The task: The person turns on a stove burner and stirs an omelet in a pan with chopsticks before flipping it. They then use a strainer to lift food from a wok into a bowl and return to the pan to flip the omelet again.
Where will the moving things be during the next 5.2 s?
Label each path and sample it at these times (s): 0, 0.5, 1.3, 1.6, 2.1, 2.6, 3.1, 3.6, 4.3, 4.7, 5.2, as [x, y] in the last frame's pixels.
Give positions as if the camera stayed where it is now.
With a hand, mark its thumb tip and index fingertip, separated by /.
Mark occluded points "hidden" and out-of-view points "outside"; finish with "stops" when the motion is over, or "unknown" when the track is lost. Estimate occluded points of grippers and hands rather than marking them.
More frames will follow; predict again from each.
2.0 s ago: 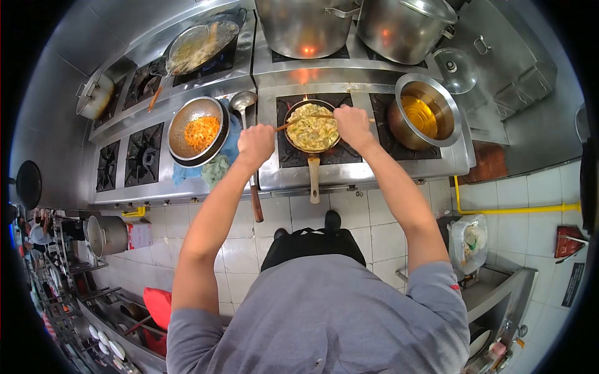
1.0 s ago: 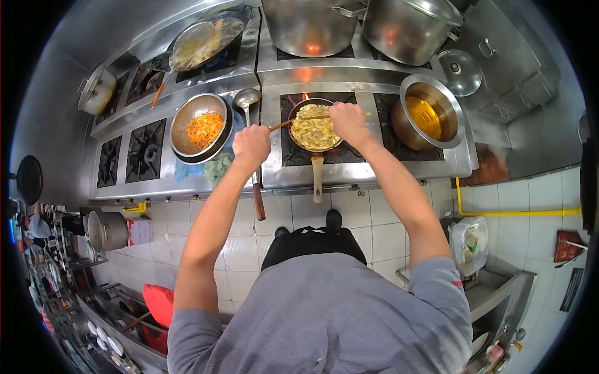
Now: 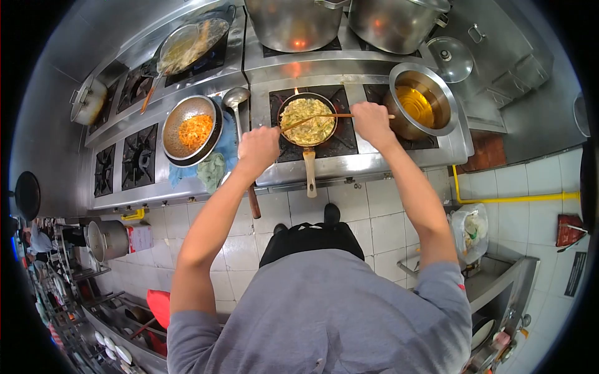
long wooden chopstick: [290, 126] [287, 122] [286, 144] [301, 136] [274, 134] [268, 133] [273, 147] [266, 151] [202, 230] [198, 271] [231, 269]
long wooden chopstick: [348, 115] [340, 110] [354, 122] [353, 118] [353, 118] [322, 128] [331, 132] [324, 133] [205, 225] [199, 269] [233, 269]
left hand: [271, 142]/[272, 141] [269, 138]/[271, 134] [265, 155]/[272, 149] [281, 147]/[283, 145] [254, 144]/[260, 139] [247, 142]/[246, 143] [253, 153]/[254, 153] [253, 172]/[255, 173] [211, 234]/[218, 237] [215, 276]/[220, 285] [246, 287]/[248, 290]
right hand: [358, 114]/[359, 116] [347, 107]/[348, 110] [363, 120]/[362, 121] [361, 111]/[360, 113] [363, 116]/[361, 117] [326, 128]/[326, 128] [336, 131]/[335, 130] [345, 156]/[342, 151] [317, 170]/[317, 172] [354, 162]/[358, 166] [350, 163]/[351, 169]

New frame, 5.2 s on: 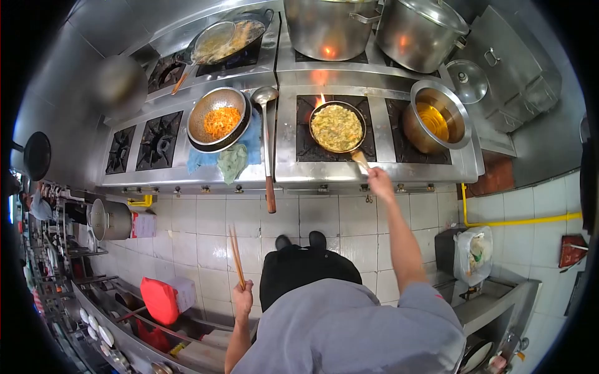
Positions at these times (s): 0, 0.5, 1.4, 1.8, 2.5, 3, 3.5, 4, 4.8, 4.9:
small frying pan with wooden handle: [338, 128] [332, 127] [333, 125] [330, 132] [331, 124] [334, 127] [332, 119] [332, 119] [326, 127] [325, 130]
long wooden chopstick: [237, 262] [234, 268] [222, 276] [227, 277] [226, 276] [224, 275] [220, 269] [224, 279] [234, 265] [236, 265]
long wooden chopstick: [240, 262] [237, 268] [224, 276] [229, 277] [228, 276] [226, 275] [222, 269] [226, 279] [236, 265] [237, 265]
left hand: [250, 281]/[251, 286] [239, 288]/[240, 293] [229, 295]/[230, 299] [232, 296]/[232, 301] [231, 295]/[232, 298] [229, 295]/[229, 299] [225, 289]/[225, 293] [224, 297]/[225, 300] [234, 288]/[233, 290] [235, 287]/[234, 289]
right hand: [369, 168]/[369, 175] [349, 173]/[348, 179] [362, 167]/[365, 170] [369, 165]/[370, 167] [357, 169]/[359, 170] [365, 166]/[367, 166] [351, 179]/[350, 182] [319, 264]/[320, 265] [337, 173]/[338, 179] [355, 172]/[359, 178]

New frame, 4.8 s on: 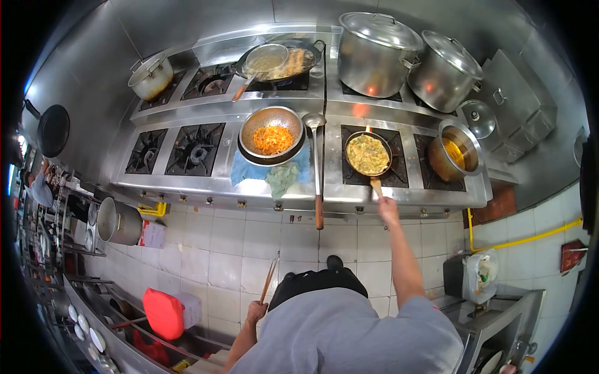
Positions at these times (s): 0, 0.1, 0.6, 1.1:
long wooden chopstick: [268, 281] [268, 281] [260, 278] [250, 284]
long wooden chopstick: [270, 281] [270, 281] [263, 278] [252, 284]
right hand: [380, 195]/[379, 201] [397, 194]/[398, 200] [394, 196]/[396, 201] [388, 199]/[387, 204]

